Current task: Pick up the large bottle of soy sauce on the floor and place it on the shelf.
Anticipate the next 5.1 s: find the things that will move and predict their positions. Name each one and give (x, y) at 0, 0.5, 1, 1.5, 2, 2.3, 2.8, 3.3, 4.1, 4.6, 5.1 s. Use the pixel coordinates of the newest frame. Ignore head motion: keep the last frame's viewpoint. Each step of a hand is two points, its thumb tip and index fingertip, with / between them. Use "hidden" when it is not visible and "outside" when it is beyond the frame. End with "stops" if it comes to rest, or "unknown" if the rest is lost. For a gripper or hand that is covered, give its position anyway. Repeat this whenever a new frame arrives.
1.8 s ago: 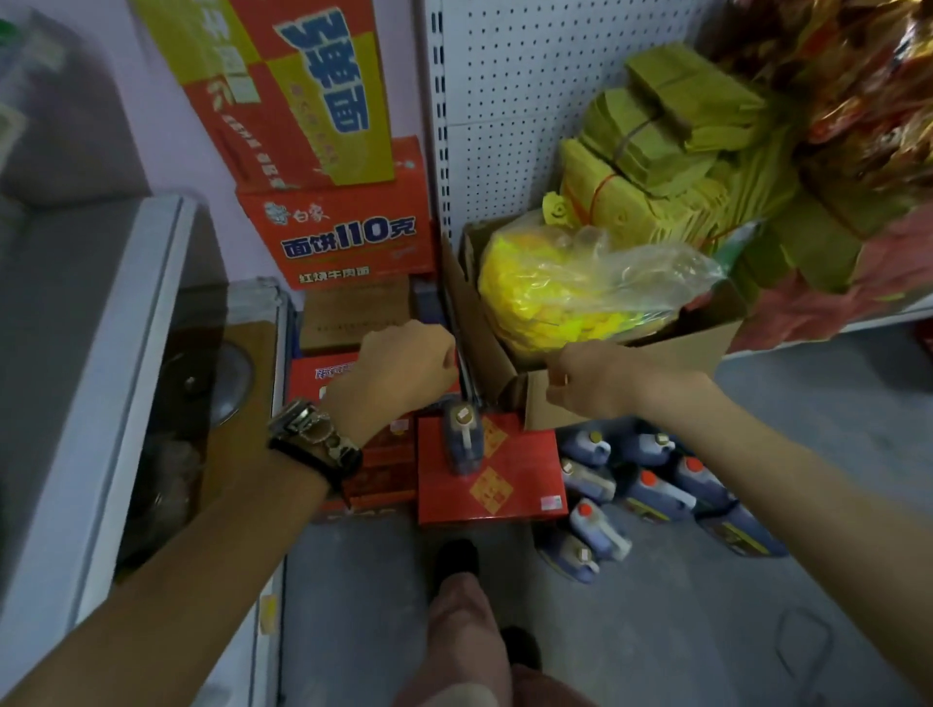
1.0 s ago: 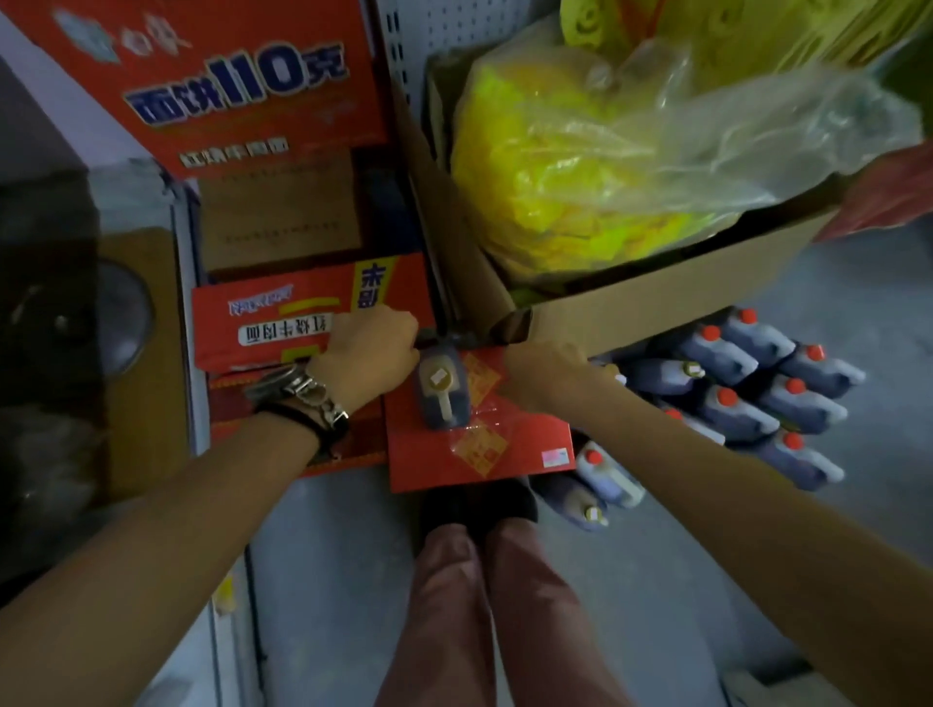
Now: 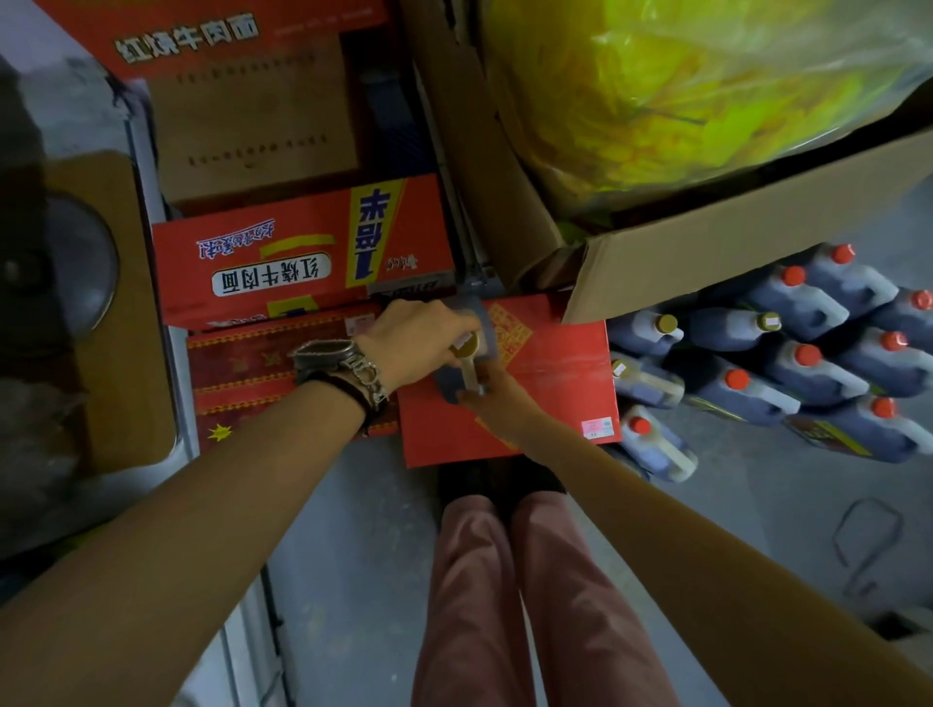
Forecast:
gold-capped tapered soy sauce bottle: (466, 353) (484, 361) (514, 388) (513, 388) (504, 386) (508, 374) (554, 326) (629, 220) hidden hidden hidden
left hand: (465, 348)/(470, 333) (491, 364)/(503, 335) (494, 411)/(508, 344) (489, 415)/(496, 340) (489, 401)/(488, 348) (489, 398)/(480, 353) (548, 370)/(520, 278) (641, 344)/(530, 74) unknown
right hand: (459, 393)/(467, 373) (499, 387)/(499, 379) (559, 393)/(530, 366) (526, 402)/(526, 388) (539, 394)/(537, 361) (537, 368)/(529, 348) (593, 301)/(594, 282) outside unknown

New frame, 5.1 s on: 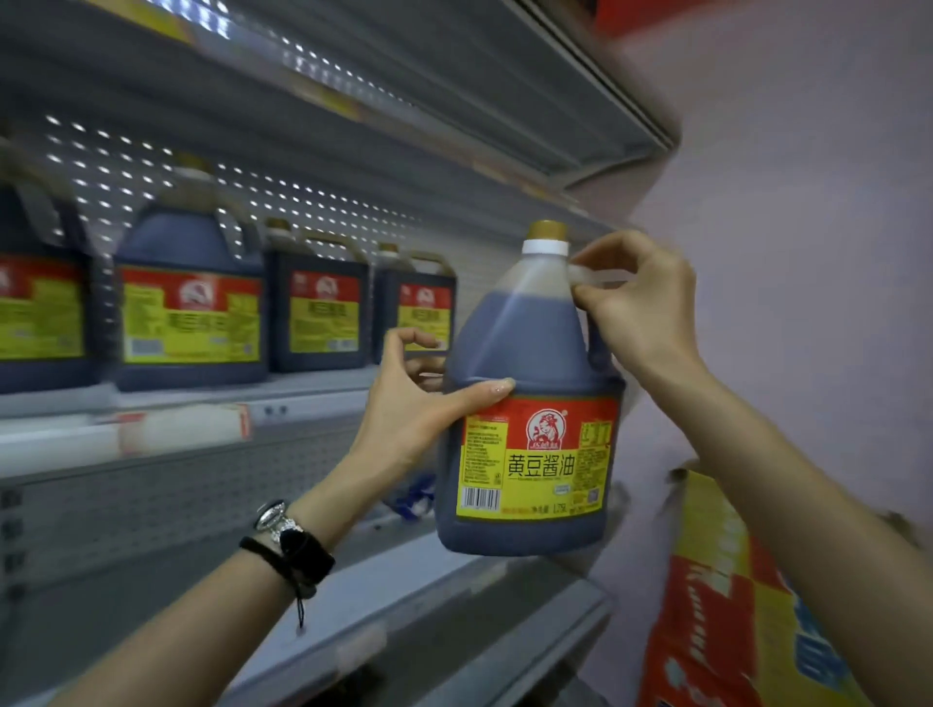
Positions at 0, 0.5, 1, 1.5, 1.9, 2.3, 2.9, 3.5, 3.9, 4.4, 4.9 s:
gold-capped tapered soy sauce bottle: (532, 408) (438, 340) (471, 311) (482, 313) (487, 317) (486, 315) (491, 313) (485, 312) stops
left hand: (525, 392)/(444, 340) (423, 312)/(366, 278) (468, 287)/(429, 267) (490, 294)/(457, 275) (487, 303)/(470, 281) (474, 355)/(457, 362) (476, 352)/(463, 354) (468, 349)/(455, 351) (457, 343)/(457, 344) (505, 333)/(496, 341) (539, 414)/(528, 415)
right hand: (564, 279)/(572, 260) (462, 229)/(472, 220) (489, 226)/(495, 221) (496, 250)/(497, 245) (503, 259)/(507, 256) (507, 290)/(499, 297) (497, 354)/(503, 321) (489, 352)/(502, 324) (485, 353)/(498, 336) (539, 364)/(535, 367) (572, 435)/(575, 441)

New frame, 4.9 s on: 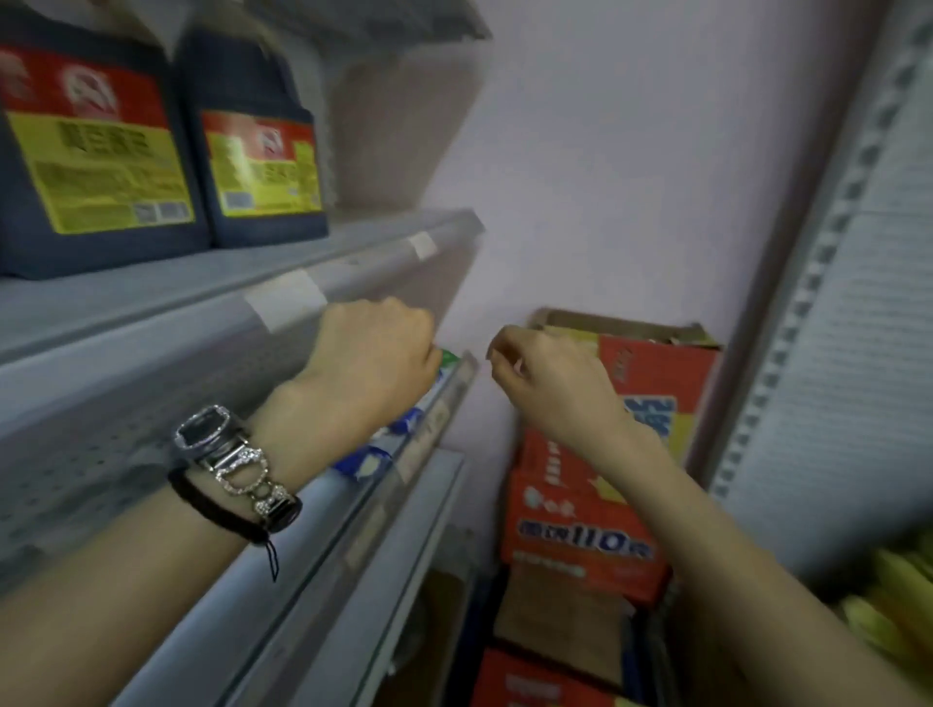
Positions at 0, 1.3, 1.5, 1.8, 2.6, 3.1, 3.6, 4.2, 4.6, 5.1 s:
left hand: (441, 326)/(415, 329) outside outside outside outside outside outside outside outside outside

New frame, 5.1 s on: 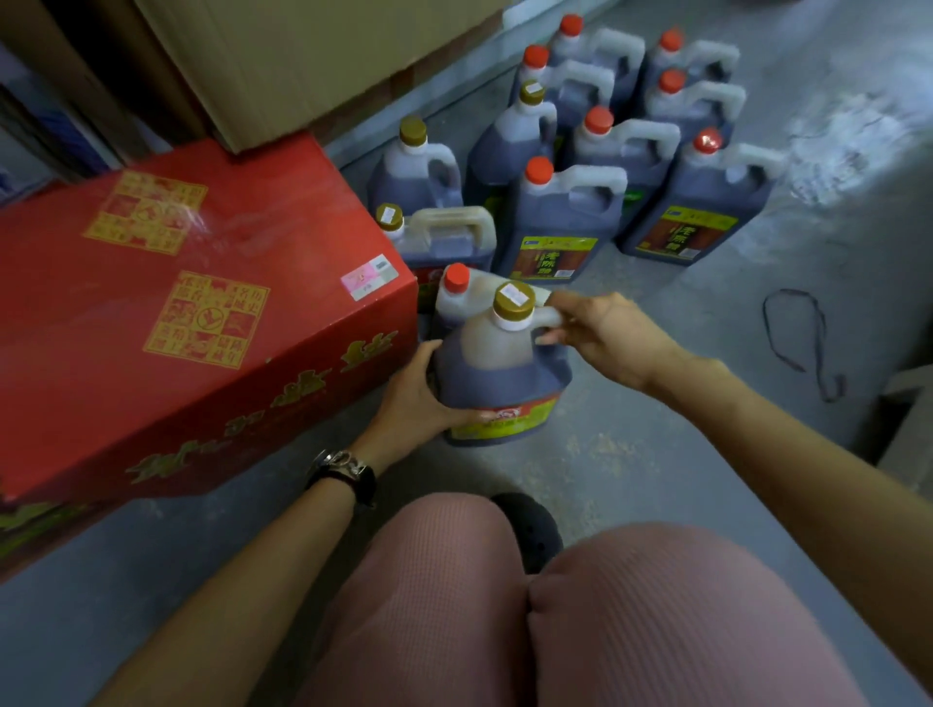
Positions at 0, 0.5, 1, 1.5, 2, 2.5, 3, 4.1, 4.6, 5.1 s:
left hand: (483, 411)/(459, 345) (749, 127)/(588, 44) unknown
right hand: (536, 331)/(548, 316) outside unknown

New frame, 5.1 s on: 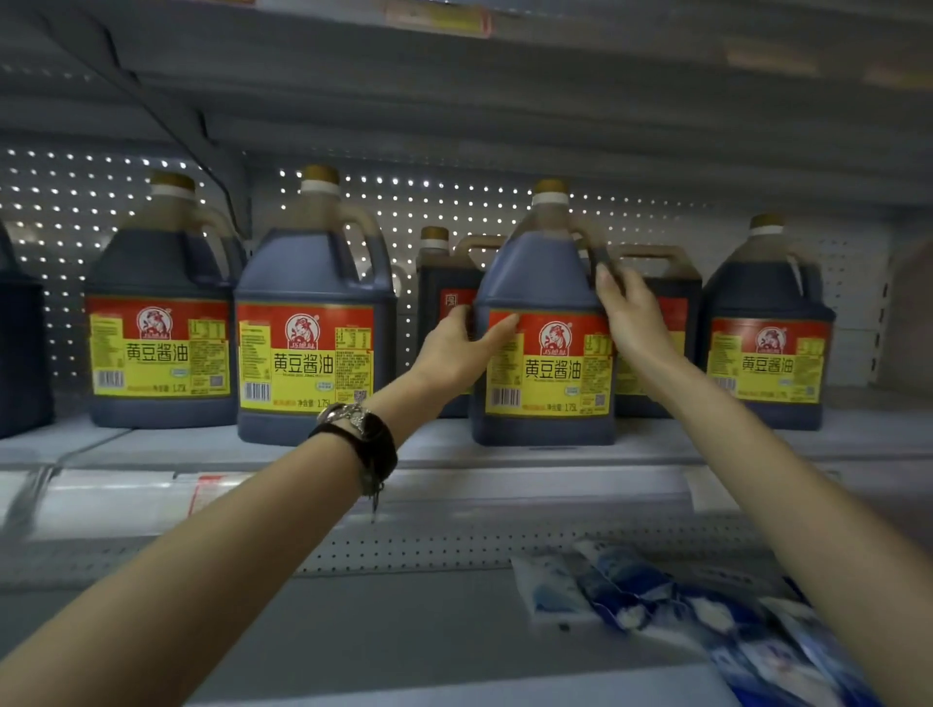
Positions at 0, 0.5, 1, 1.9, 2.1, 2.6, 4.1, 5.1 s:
left hand: (515, 317)/(493, 312) (509, 400)/(515, 389) (512, 683)/(506, 666) unknown
right hand: (599, 265)/(591, 261) (629, 463)/(607, 459) outside unknown

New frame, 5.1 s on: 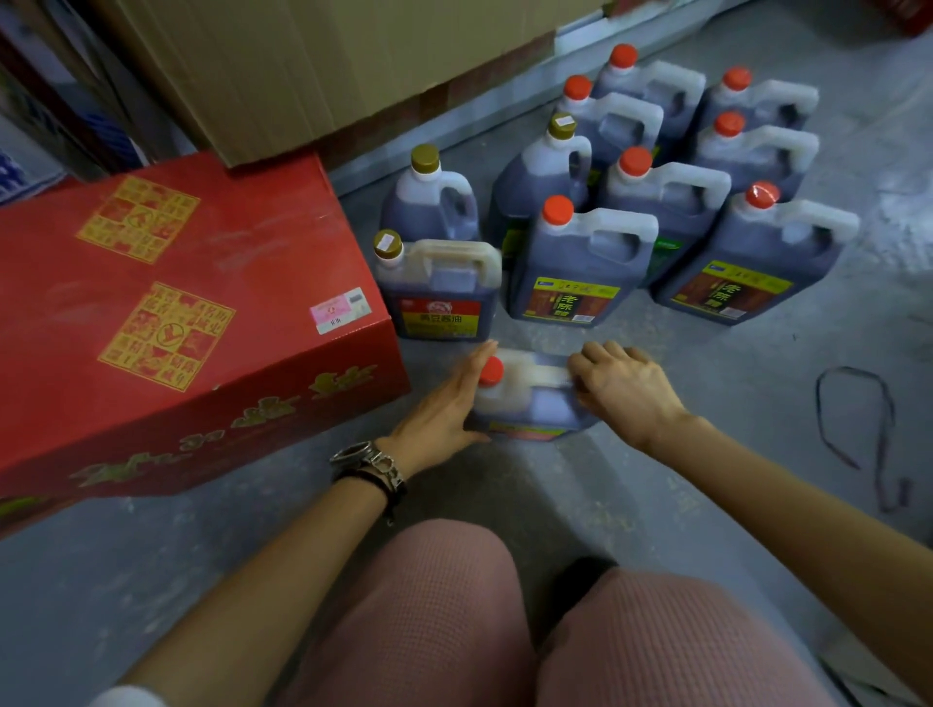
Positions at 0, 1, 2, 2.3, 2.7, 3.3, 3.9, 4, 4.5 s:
left hand: (492, 437)/(494, 341) (513, 437)/(489, 356) unknown
right hand: (583, 395)/(591, 391) (561, 386)/(543, 356) unknown

